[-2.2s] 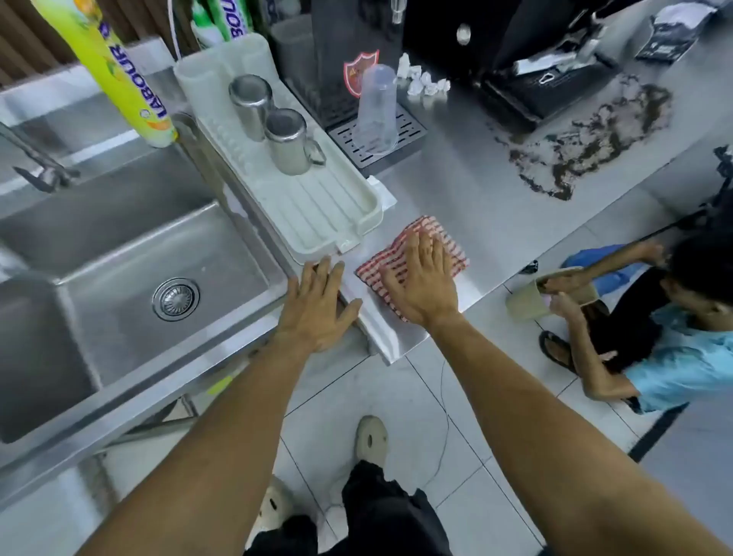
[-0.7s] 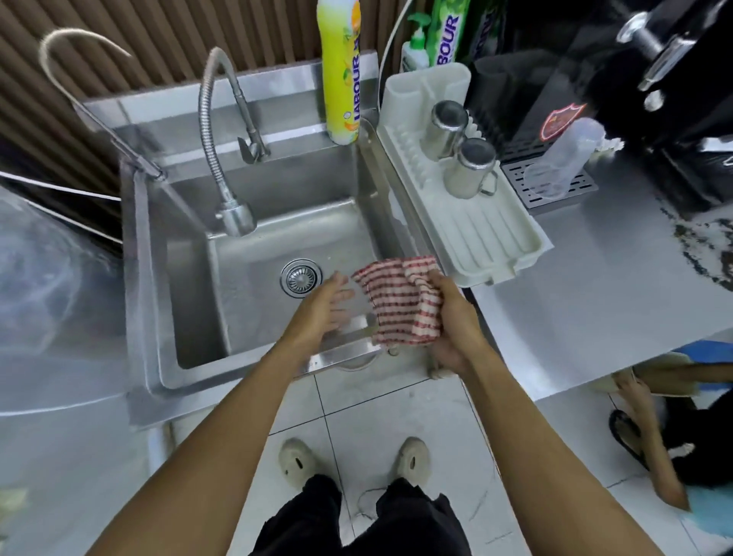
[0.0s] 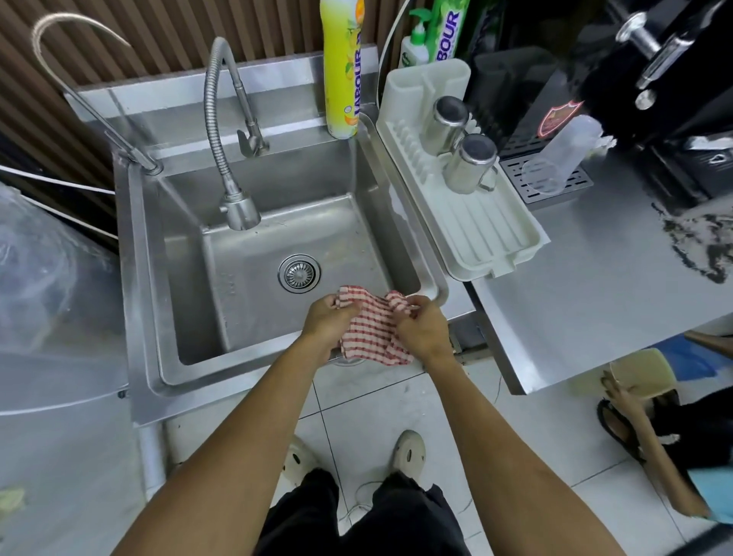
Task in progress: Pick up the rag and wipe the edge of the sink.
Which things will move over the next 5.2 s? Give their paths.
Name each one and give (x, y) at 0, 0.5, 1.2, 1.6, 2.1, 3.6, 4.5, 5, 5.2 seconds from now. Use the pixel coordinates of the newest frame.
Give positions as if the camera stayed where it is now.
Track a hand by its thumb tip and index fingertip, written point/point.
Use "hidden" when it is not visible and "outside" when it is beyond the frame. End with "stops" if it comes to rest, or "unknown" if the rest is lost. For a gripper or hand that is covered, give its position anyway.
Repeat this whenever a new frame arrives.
red and white checked rag: (373, 326) (354, 320) (401, 274) (405, 310) (307, 350) (402, 314) (336, 337) (238, 369) (246, 363)
left hand: (362, 306)/(357, 301) (339, 280)/(356, 304) (342, 276)/(338, 259) (272, 346)/(265, 318) (224, 356)/(229, 337) (218, 371)/(230, 342) (161, 343)/(164, 310) (149, 340)/(159, 310) (142, 343)/(149, 313)
right hand: (400, 311)/(406, 303) (342, 317)/(340, 312) (402, 295)/(385, 267) (377, 319)/(384, 286) (292, 373)/(284, 339) (379, 317)/(384, 292) (311, 351)/(319, 323) (220, 403)/(211, 365) (216, 383)/(225, 346)

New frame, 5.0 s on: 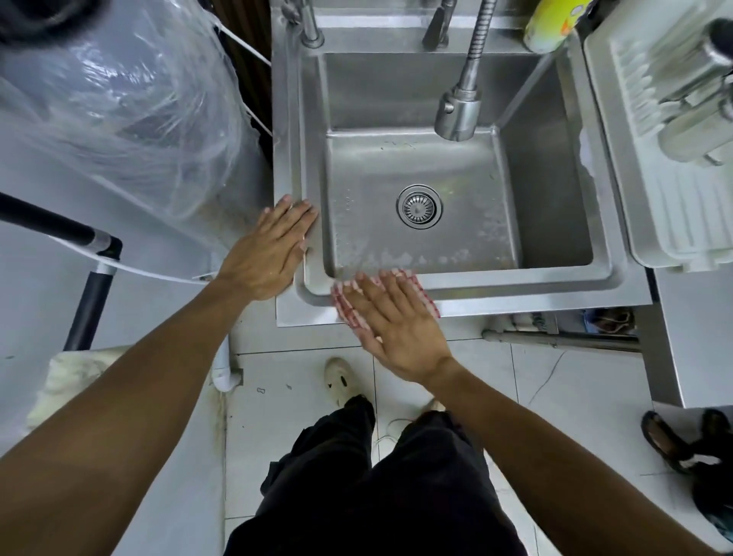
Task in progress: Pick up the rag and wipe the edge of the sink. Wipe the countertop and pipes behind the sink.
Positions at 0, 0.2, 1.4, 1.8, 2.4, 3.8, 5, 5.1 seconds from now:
red and white checked rag: (385, 296) (395, 291) (300, 240) (295, 164) (303, 131) (300, 59) (289, 45) (292, 59)
left hand: (301, 240)/(310, 210) (293, 241)/(299, 211) (323, 261)/(310, 222) (318, 173)/(302, 142) (312, 134)/(300, 110) (306, 56)/(294, 35) (329, 71)/(289, 27) (334, 86)/(298, 40)
right hand: (361, 325)/(357, 284) (363, 304)/(372, 268) (368, 298)/(368, 271) (367, 296)/(369, 276) (360, 300)/(363, 280) (306, 185)/(322, 167) (306, 182)/(320, 156) (306, 183)/(320, 156)

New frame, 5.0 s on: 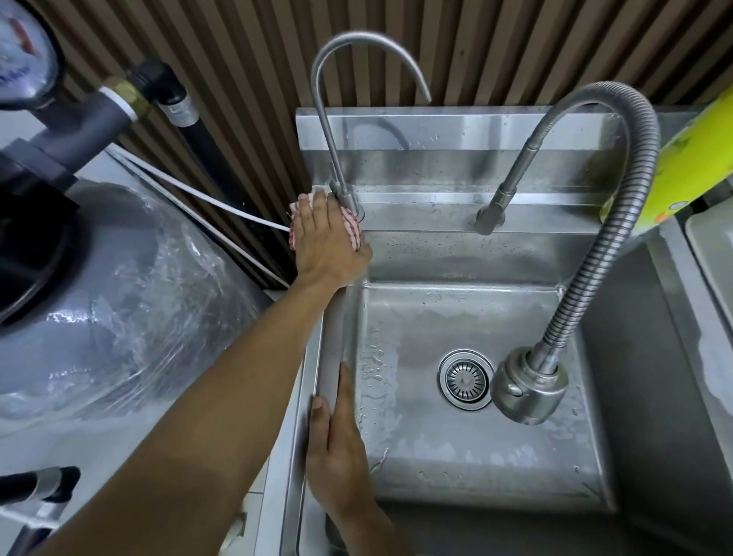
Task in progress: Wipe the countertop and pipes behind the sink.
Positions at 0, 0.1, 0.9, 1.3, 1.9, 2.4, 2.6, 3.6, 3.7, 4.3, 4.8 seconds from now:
red and white checked rag: (325, 221) (326, 238) (329, 236) (314, 242) (372, 260) (375, 134) (383, 127) (368, 165) (397, 172) (439, 144) (418, 202)
left hand: (365, 246)/(328, 203) (369, 265)/(334, 218) (362, 244)/(347, 211) (332, 307)/(311, 268) (334, 330)/(326, 290) (339, 225)/(319, 189) (338, 227)/(318, 194) (342, 231)/(312, 195) (342, 230)/(314, 194) (339, 227)/(318, 191) (337, 225)/(319, 189)
right hand: (318, 399)/(341, 359) (318, 398)/(341, 360) (383, 380)/(364, 365) (341, 261)/(337, 230) (396, 238)/(378, 244) (351, 163)/(355, 121) (361, 154)/(359, 111) (366, 205)/(340, 183) (393, 210)/(369, 176) (414, 166)/(443, 129) (395, 217)/(412, 196)

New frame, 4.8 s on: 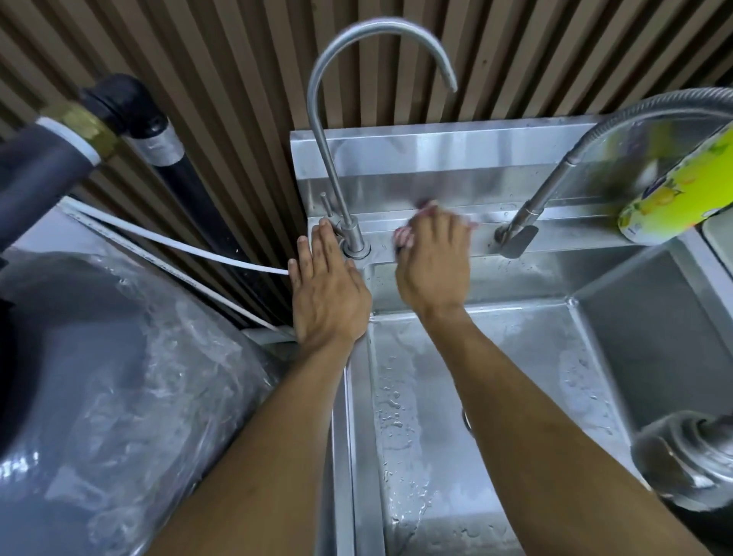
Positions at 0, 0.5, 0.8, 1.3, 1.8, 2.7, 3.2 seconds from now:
red and white checked rag: (432, 227) (399, 235) (475, 227) (470, 224) (472, 239) (595, 298) (570, 218)
left hand: (345, 262)/(319, 222) (330, 261)/(318, 220) (345, 272)/(323, 219) (353, 270)/(328, 221) (353, 268)/(328, 225) (380, 301)/(383, 265) (442, 272)/(443, 222)
right hand: (409, 246)/(423, 221) (360, 254)/(373, 215) (451, 228)/(478, 202) (453, 235)/(472, 204) (446, 248)/(458, 224) (624, 285)/(598, 279) (555, 245)/(548, 202)

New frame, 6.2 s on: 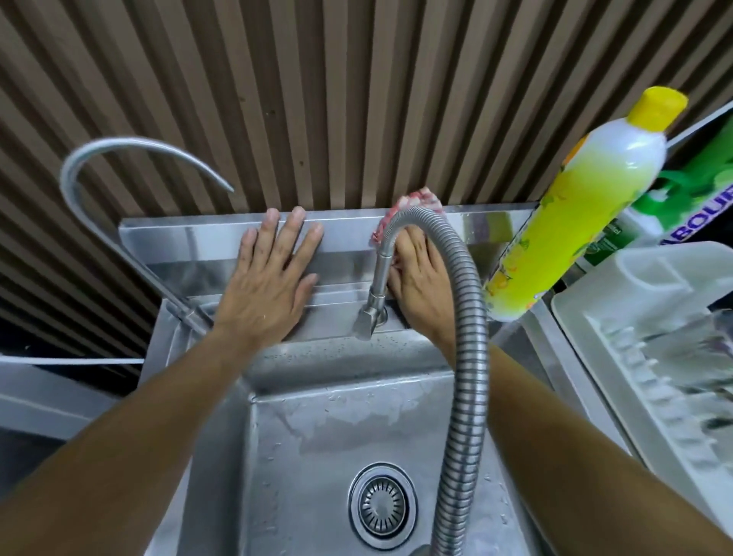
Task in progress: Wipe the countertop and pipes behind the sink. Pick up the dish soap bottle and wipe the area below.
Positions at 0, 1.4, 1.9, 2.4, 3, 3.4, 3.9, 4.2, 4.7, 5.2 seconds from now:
red and white checked rag: (408, 220) (421, 302) (443, 302) (434, 303) (435, 302) (450, 301) (431, 300) (502, 288) (474, 296) (509, 174)
yellow dish soap bottle: (576, 211) (576, 211) (576, 211) (576, 211) (576, 211) (589, 217) outside outside outside (691, 275)
left hand: (311, 271)/(310, 222) (324, 314)/(316, 260) (472, 352)/(464, 358) (384, 371)/(387, 369) (460, 331)/(451, 300) (473, 326)/(459, 286) (469, 324)/(432, 284) (523, 321)/(522, 287) (486, 323)/(489, 301) (509, 209)/(522, 177)
right hand: (387, 257)/(398, 221) (383, 331)/(387, 283) (421, 306)/(445, 269) (382, 345)/(402, 282) (567, 260)/(637, 242) (545, 226)/(591, 211) (722, 193)/outside outside (706, 261)/outside (643, 276)/(674, 258)

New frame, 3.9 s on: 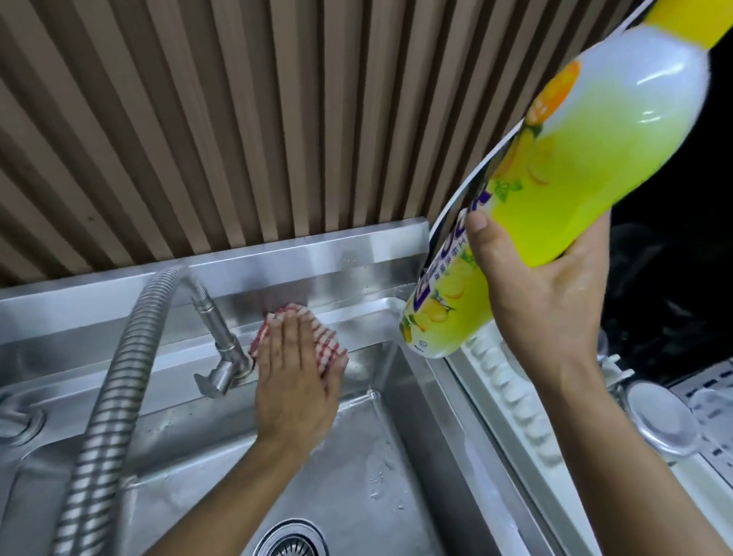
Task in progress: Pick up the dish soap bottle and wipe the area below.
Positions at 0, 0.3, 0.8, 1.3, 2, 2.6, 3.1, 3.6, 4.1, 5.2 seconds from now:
red and white checked rag: (298, 338) (376, 311) (349, 323) (313, 208) (415, 276) (404, 297) (360, 324) (363, 321) (378, 315) (363, 300)
yellow dish soap bottle: (555, 178) (558, 206) (547, 252) (492, 287) (522, 299) (539, 300) (492, 295) (520, 324) (512, 321) (535, 332)
left hand: (337, 357)/(301, 319) (397, 342)/(397, 305) (365, 349)/(366, 325) (321, 243)/(330, 208) (426, 309)/(438, 269) (425, 320)/(431, 287) (375, 351)/(384, 321) (374, 347)/(386, 316) (396, 329)/(403, 301) (348, 329)/(393, 306)
right hand: (482, 211)/(538, 181) (492, 240)/(535, 208) (486, 277)/(524, 251) (447, 295)/(478, 271) (516, 285)/(523, 259) (524, 289)/(531, 265) (440, 314)/(492, 279) (464, 336)/(511, 299) (454, 342)/(503, 303) (480, 349)/(523, 314)

